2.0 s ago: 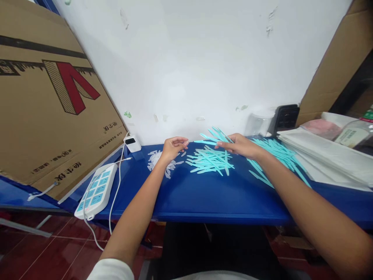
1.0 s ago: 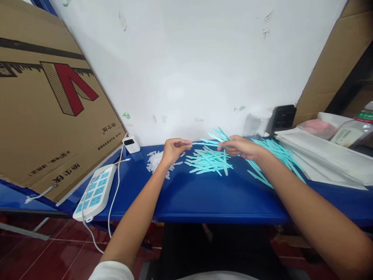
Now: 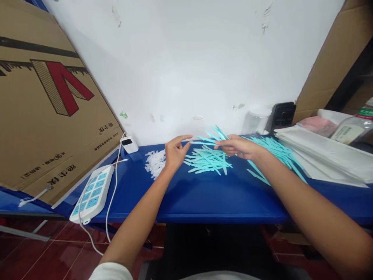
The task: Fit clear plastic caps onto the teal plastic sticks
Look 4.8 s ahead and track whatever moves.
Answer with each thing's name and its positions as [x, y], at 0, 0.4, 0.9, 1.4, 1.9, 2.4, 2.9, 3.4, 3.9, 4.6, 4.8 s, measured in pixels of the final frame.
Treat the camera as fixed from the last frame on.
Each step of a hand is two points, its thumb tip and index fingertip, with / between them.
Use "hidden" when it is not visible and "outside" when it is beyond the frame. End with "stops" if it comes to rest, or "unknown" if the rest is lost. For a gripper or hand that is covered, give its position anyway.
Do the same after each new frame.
clear plastic cap: hidden hidden [180, 158] [189, 144] [191, 143] [194, 145] hidden hidden hidden hidden hidden
left hand: [191, 143]/[192, 138] [182, 143]/[181, 144] [183, 163]/[179, 161] [189, 145]/[188, 143] [191, 145]/[190, 143] [196, 148]/[194, 145] [186, 148]/[186, 148] [182, 154]/[181, 154] [181, 154]/[179, 155] [195, 154]/[192, 153] [195, 153]/[193, 153]

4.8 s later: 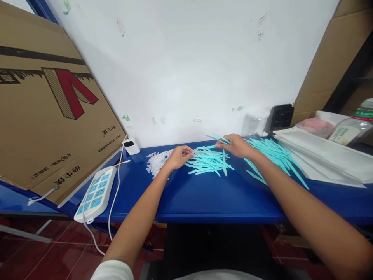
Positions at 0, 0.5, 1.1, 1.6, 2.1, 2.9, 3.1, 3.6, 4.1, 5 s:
bunch of teal plastic sticks: [220, 140] [218, 142] [223, 138] [222, 138] [222, 139] [221, 139] [221, 138] [221, 138] [218, 139] [212, 144]
clear plastic cap: hidden hidden hidden [179, 154] [187, 152] [192, 151] [193, 151] [193, 151] [195, 149] hidden
left hand: [195, 154]/[194, 154] [199, 152]/[198, 152] [185, 151]/[187, 151] [179, 158]/[179, 157] [189, 153]/[187, 153] [194, 152]/[193, 153] [194, 152]/[193, 152] [195, 151]/[193, 152] [197, 151]/[195, 150] [180, 153]/[182, 153]
right hand: [214, 145]/[218, 148] [212, 147]/[216, 150] [222, 138]/[223, 140] [216, 143]/[219, 145] [210, 151]/[214, 151] [210, 152]/[214, 153] [210, 152]/[214, 152] [211, 152]/[214, 152] [210, 145]/[213, 151] [214, 147]/[217, 153]

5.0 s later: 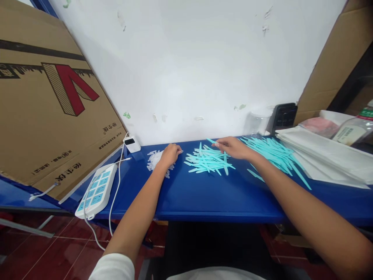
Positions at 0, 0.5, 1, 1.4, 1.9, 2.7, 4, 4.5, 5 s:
bunch of teal plastic sticks: [214, 142] [208, 149] [207, 146] [206, 149] hidden hidden hidden hidden hidden
left hand: [181, 151]/[182, 152] [195, 150]/[194, 149] [197, 149]/[197, 149] [201, 152]/[200, 151] [181, 150]/[182, 148] [181, 155]/[180, 152] stops
right hand: [215, 146]/[218, 152] [214, 150]/[215, 151] [213, 146]/[213, 147] [210, 148]/[209, 149] [236, 150]/[243, 150] [267, 180]/[274, 185] [294, 172]/[301, 180] [254, 166]/[270, 178] [265, 161]/[276, 169]

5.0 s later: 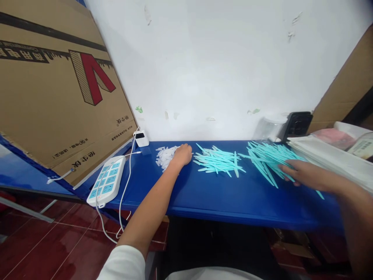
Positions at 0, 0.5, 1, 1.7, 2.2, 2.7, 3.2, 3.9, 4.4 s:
bunch of teal plastic sticks: [280, 166] [258, 150] [237, 136] [239, 136] [236, 138] [238, 138] [237, 139] [241, 136] [237, 137]
clear plastic cap: hidden hidden [192, 142] [200, 143] [205, 142] [208, 141] [208, 145] hidden hidden
left hand: [191, 153]/[190, 152] [190, 154]/[189, 152] [195, 147]/[195, 147] [206, 142]/[203, 145] [204, 142]/[206, 143] [206, 144]/[206, 141] [209, 147]/[208, 145] [198, 146]/[198, 144] [187, 157]/[183, 157]

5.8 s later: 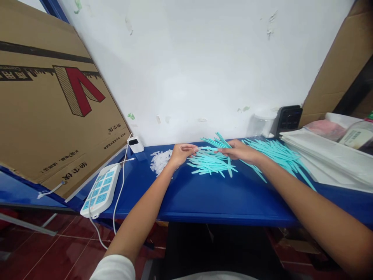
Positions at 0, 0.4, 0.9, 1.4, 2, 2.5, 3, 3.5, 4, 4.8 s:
bunch of teal plastic sticks: hidden [219, 145] [226, 138] [225, 139] [223, 140] [220, 141] [221, 140] [219, 143] [228, 138] [224, 140]
clear plastic cap: hidden hidden hidden hidden hidden [193, 145] [195, 144] [200, 149] hidden hidden
left hand: [198, 149]/[197, 148] [202, 152]/[201, 151] [185, 147]/[185, 149] [174, 154]/[177, 153] [184, 154]/[183, 154] [193, 145]/[191, 145] [194, 144]/[192, 144] [201, 149]/[198, 149] [182, 148]/[183, 148] [180, 152]/[183, 151]

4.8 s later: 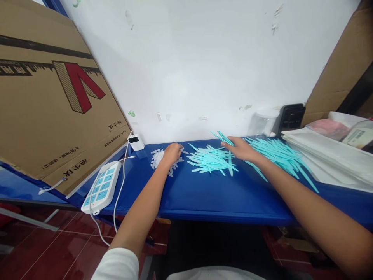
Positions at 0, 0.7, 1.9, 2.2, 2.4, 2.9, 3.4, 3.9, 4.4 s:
clear plastic cap: hidden hidden hidden [188, 154] [188, 153] [189, 152] [199, 151] [204, 151] hidden
left hand: [181, 151]/[184, 149] [197, 145]/[197, 147] [187, 149]/[187, 151] [188, 153]/[186, 153] [188, 154]/[185, 154] [190, 154]/[187, 157] [201, 154]/[199, 154] [206, 153]/[204, 153] [180, 146]/[183, 144]
right hand: [221, 143]/[225, 147] [218, 147]/[224, 155] [224, 144]/[230, 148] [220, 144]/[226, 147] [219, 144]/[224, 146] [218, 146]/[223, 148] [218, 148]/[220, 149] [216, 149]/[220, 152] [224, 140]/[228, 148]

